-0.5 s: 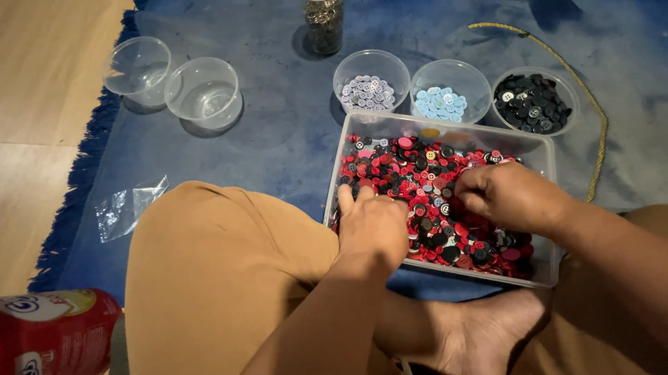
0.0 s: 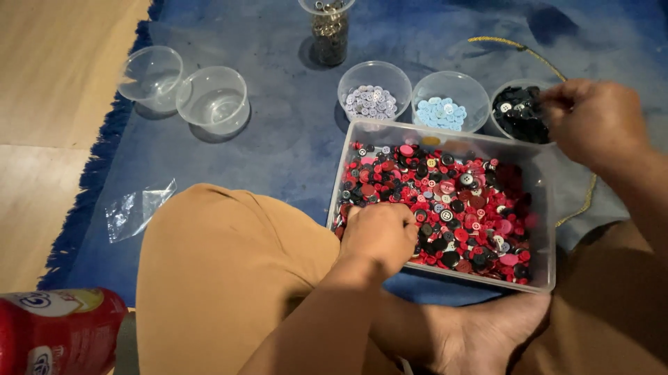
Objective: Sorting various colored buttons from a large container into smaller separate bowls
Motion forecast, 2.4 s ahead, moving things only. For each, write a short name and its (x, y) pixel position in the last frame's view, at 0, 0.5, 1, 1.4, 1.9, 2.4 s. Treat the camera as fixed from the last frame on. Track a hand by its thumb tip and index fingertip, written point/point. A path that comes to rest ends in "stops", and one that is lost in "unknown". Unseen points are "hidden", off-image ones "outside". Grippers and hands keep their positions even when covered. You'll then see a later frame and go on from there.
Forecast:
small white and red button: hidden hidden (411, 215) (417, 205) (416, 199) (435, 196)
left hand: (406, 228)/(408, 230) (405, 219)/(410, 218) (412, 227)/(409, 209) (412, 209)/(414, 204) (412, 204)/(416, 198) (399, 195)/(413, 183)
right hand: (559, 108)/(553, 100) (425, 224)/(422, 223) (435, 218)/(436, 223) (420, 218)/(413, 210) (421, 205)/(418, 204) (443, 198)/(443, 205)

